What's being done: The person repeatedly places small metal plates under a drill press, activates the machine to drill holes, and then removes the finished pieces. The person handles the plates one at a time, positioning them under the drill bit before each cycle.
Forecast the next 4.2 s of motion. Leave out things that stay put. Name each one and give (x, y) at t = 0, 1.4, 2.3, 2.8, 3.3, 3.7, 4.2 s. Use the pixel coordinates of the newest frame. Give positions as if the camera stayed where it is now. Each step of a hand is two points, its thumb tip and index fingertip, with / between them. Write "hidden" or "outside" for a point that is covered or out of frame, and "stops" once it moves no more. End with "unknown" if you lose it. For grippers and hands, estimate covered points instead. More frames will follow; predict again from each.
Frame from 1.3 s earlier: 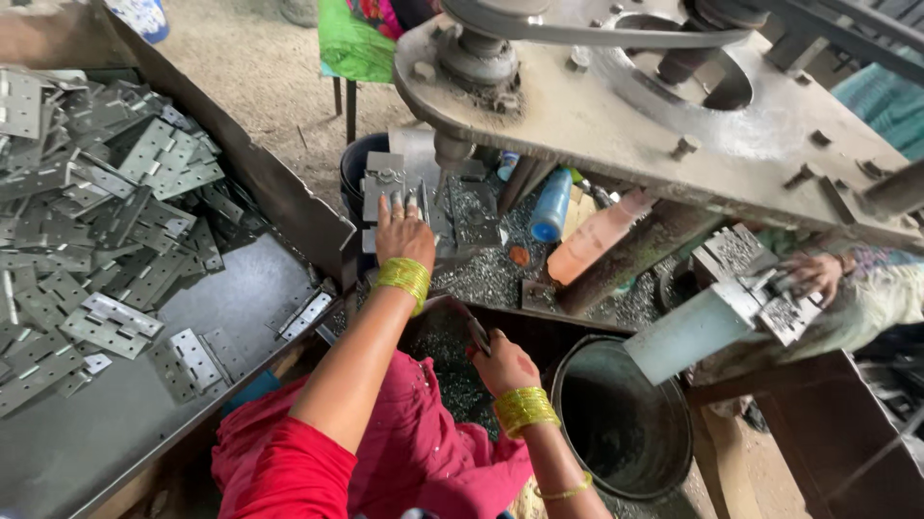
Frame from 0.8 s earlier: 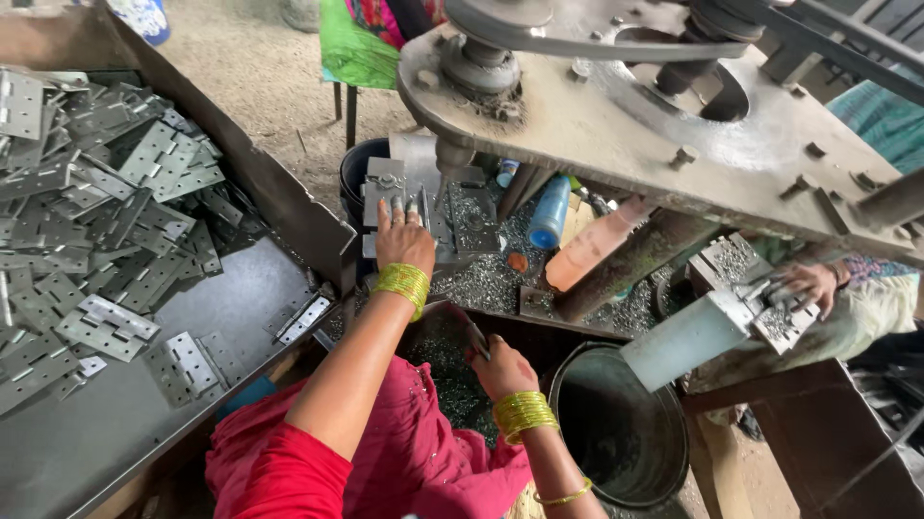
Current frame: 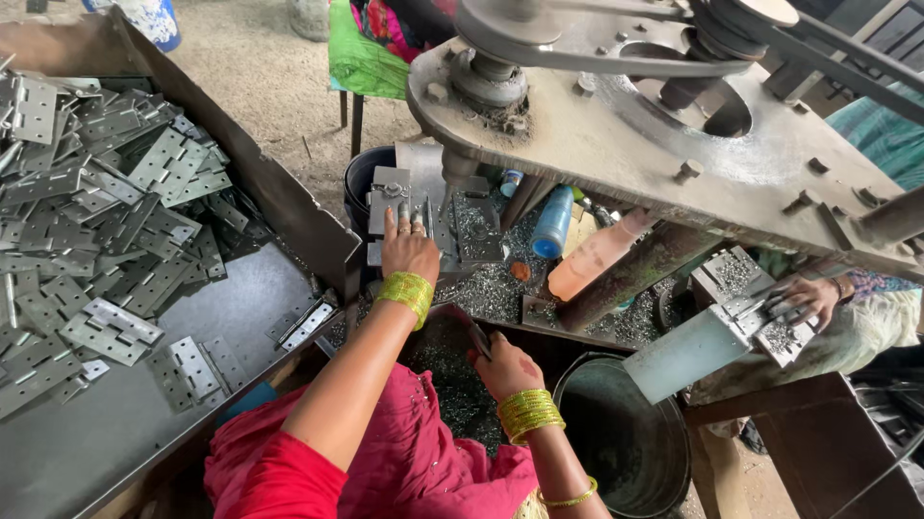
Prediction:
bent metal drill press lever: (468, 321) (459, 336) (457, 333) (453, 286) (437, 288) stops
steel hinge plate: (417, 219) (420, 196) (420, 192) hidden hidden hidden hidden
steel hinge plates: (185, 372) (185, 372) (185, 372) (185, 372) (196, 346) (199, 360) (185, 373)
left hand: (434, 248)/(420, 242) (428, 229)/(420, 220) (419, 234)/(423, 208) (251, 382)/(229, 352) (240, 343)/(207, 317) (203, 357)/(205, 329) (166, 379)/(184, 356)
right hand: (471, 353)/(492, 348) (469, 374)/(482, 371) (467, 379)/(484, 371) (490, 305)/(504, 300) (483, 286)/(495, 273) (481, 290)/(494, 279) (470, 301)/(483, 297)

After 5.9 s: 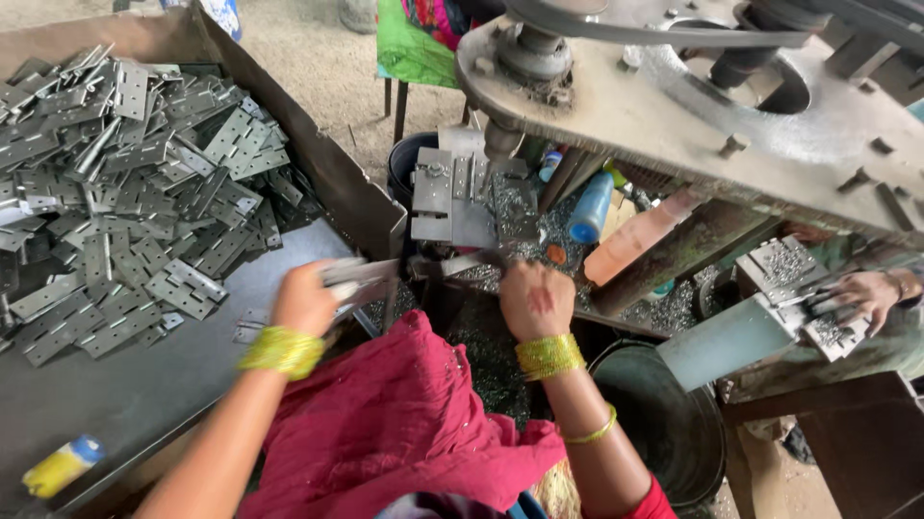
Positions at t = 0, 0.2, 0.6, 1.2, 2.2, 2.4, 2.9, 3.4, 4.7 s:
bent metal drill press lever: (485, 258) (496, 266) (494, 272) (496, 306) (492, 304) (492, 300) (496, 298) (495, 289) (499, 275)
steel hinge plates: (358, 277) (470, 227) (468, 198) (468, 198) (467, 167) (466, 166) (468, 168) (467, 183) (469, 222)
left hand: (353, 288)/(354, 265) (475, 251)/(478, 233) (474, 254)/(458, 246) (480, 239)/(458, 216) (462, 216)/(456, 208) (466, 205)/(460, 191) (465, 199)/(457, 181) (465, 216)/(459, 202) (484, 259)/(465, 245)
right hand: (510, 278)/(516, 279) (507, 292)/(519, 288) (504, 304)/(519, 291) (504, 349)/(520, 347) (504, 348)/(521, 343) (507, 345)/(522, 342) (505, 342)/(522, 340) (514, 311)/(533, 297) (508, 279)/(523, 271)

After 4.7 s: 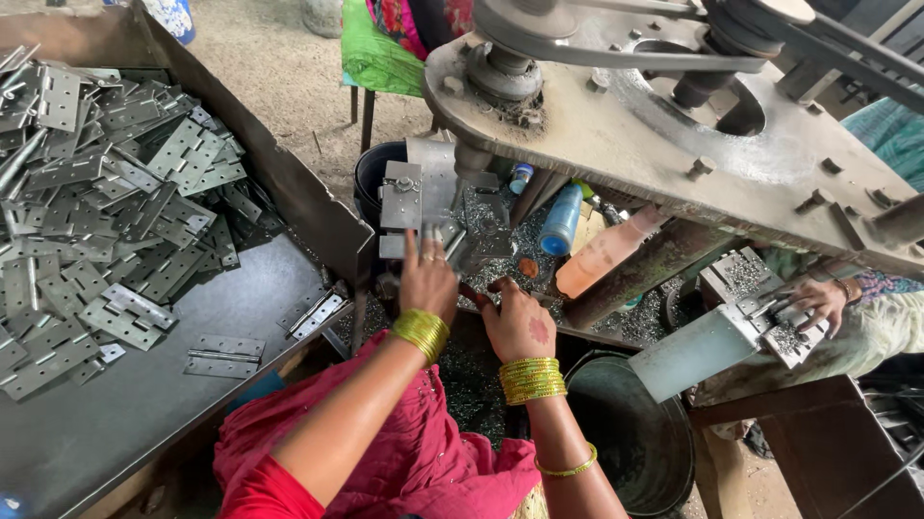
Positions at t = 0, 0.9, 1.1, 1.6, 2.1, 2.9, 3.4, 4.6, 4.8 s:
bent metal drill press lever: (471, 294) (470, 299) (467, 319) (464, 328) (464, 323) (465, 318) (464, 324) (464, 323) (467, 315)
steel hinge plates: (439, 239) (437, 221) (435, 217) (435, 220) (431, 219) (431, 211) (432, 202) stops
left hand: (455, 275)/(435, 261) (449, 240)/(431, 230) (450, 239)/(433, 227) (447, 239)/(427, 221) (445, 241)/(431, 227) (439, 237)/(426, 229) (436, 225)/(426, 209) (435, 231)/(429, 211) (437, 234)/(427, 218)
right hand: (480, 297)/(495, 289) (483, 326)/(496, 313) (483, 369)/(493, 360) (473, 376)/(489, 371) (475, 375)/(489, 368) (481, 364)/(494, 357) (478, 368)/(494, 357) (479, 373)/(494, 369) (479, 359)/(495, 351)

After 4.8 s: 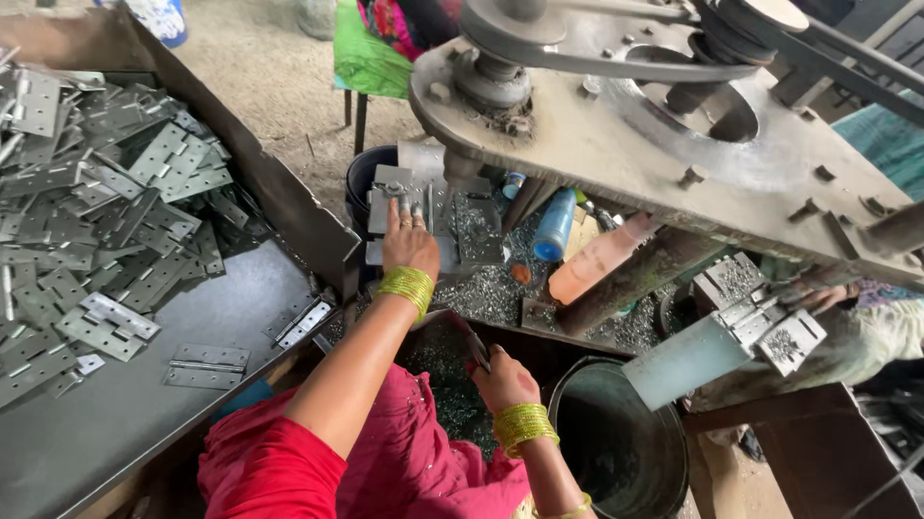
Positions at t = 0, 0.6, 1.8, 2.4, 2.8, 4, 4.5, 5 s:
bent metal drill press lever: (459, 321) (458, 332) (457, 334) (458, 303) (446, 282) stops
steel hinge plates: (206, 366) (206, 366) (206, 366) (206, 366) (206, 366) (244, 347) (232, 349) (260, 324)
left hand: (428, 240)/(418, 224) (423, 242)/(416, 232) (425, 231)/(417, 229) (382, 285)/(384, 260) (201, 367)/(193, 338) (252, 369)/(219, 329) (236, 352)/(219, 328) (256, 324)/(253, 304)
right hand: (471, 367)/(487, 358) (467, 377)/(482, 373) (471, 380)/(486, 371) (485, 348)/(500, 337) (486, 268)/(496, 267) (478, 282)/(485, 280) (475, 284)/(481, 280) (467, 286)/(474, 282)

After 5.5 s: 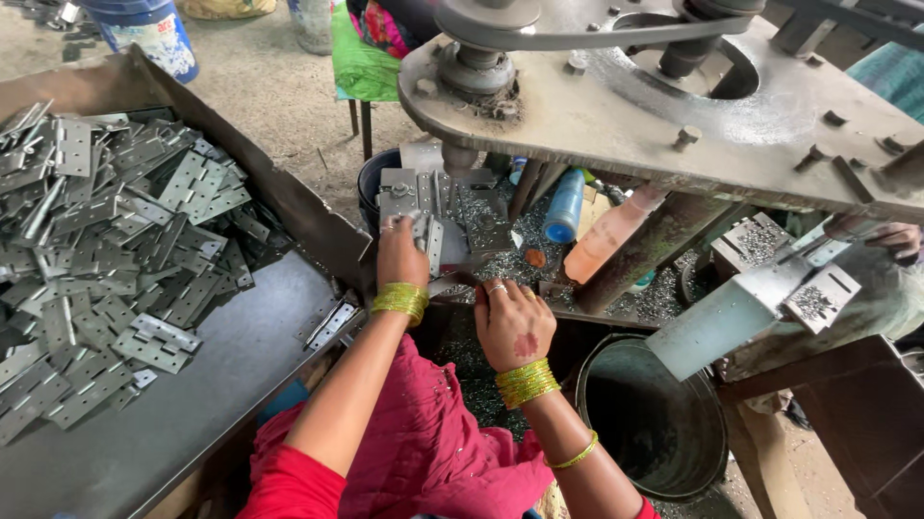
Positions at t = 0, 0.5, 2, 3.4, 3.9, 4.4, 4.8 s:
bent metal drill press lever: (465, 278) (469, 282) (477, 318) (475, 315) (481, 311) stops
steel hinge plates: (427, 241) (442, 243) (429, 193) (432, 186) stops
left hand: (411, 243)/(412, 216) (451, 269)/(437, 258) (438, 248)/(430, 244) (433, 246)/(430, 240) (435, 238)/(429, 229) stops
right hand: (481, 290)/(488, 288) (479, 297)/(488, 288) (492, 373)/(506, 367) (488, 355)/(505, 354) (497, 348)/(512, 345) (499, 341)/(511, 334) (492, 338)/(511, 335)

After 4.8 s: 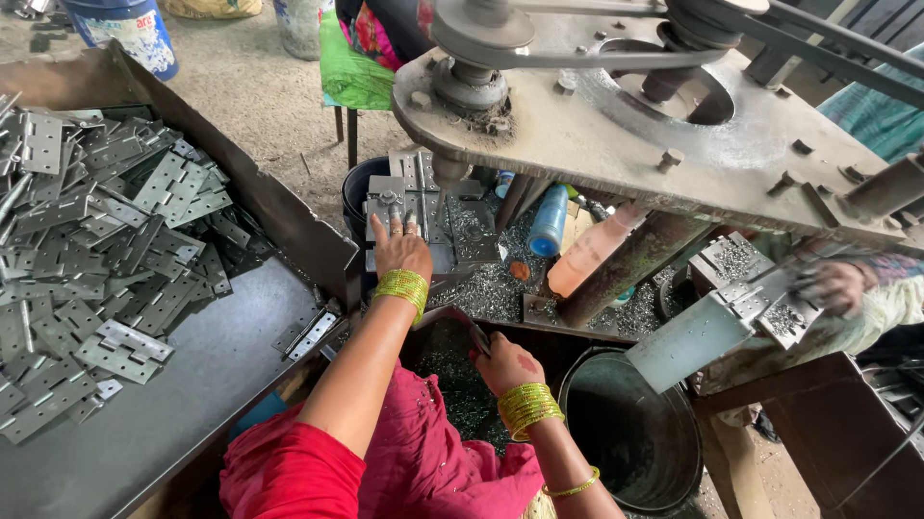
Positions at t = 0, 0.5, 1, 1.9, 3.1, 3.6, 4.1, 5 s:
bent metal drill press lever: (463, 319) (465, 325) (462, 327) (457, 305) (461, 302) (458, 300) (459, 302) (464, 332)
steel hinge plates: (419, 195) (420, 192) (421, 192) (424, 248) (429, 251) (430, 245) (426, 240) (417, 217)
left hand: (418, 246)/(412, 236) (417, 247)/(412, 236) (417, 241)/(412, 231) (420, 287)/(414, 265) (431, 267)/(431, 259) (445, 279)/(426, 264) (434, 263)/(418, 244) (425, 259)/(413, 250)
right hand: (475, 351)/(494, 348) (479, 364)/(493, 359) (476, 366)/(491, 361) (475, 312)/(494, 292) (477, 300)/(486, 293) (476, 301)/(485, 296) (470, 311)/(487, 299) (472, 373)/(486, 367)

